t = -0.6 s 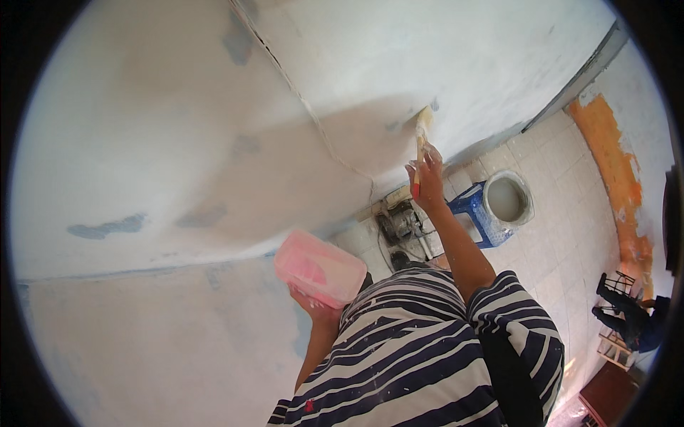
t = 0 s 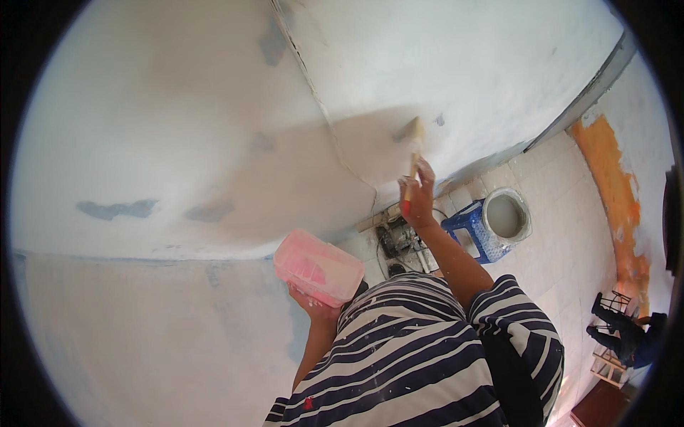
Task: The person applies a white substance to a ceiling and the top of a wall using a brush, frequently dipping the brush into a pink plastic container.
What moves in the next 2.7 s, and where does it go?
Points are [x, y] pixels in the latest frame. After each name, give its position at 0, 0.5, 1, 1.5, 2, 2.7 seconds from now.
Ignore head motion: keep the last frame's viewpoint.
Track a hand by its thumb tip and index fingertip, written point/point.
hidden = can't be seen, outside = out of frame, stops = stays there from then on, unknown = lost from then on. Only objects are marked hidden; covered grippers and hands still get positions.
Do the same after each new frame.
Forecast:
wooden paintbrush with red handle tip: [414, 162] [400, 161] [404, 173] [416, 176] [419, 169] [396, 169]
pink plastic container: [318, 268] [316, 271] [314, 269] [313, 270] [312, 272] [311, 280]
left hand: [287, 279]/[300, 254] [287, 282]/[298, 258] [285, 285]/[296, 258] [284, 285]/[296, 258] [285, 287]/[295, 261] [285, 297]/[293, 273]
right hand: [402, 182]/[404, 177] [394, 182]/[393, 174] [392, 196]/[393, 191] [400, 196]/[402, 192] [401, 187]/[406, 184] [384, 191]/[386, 186]

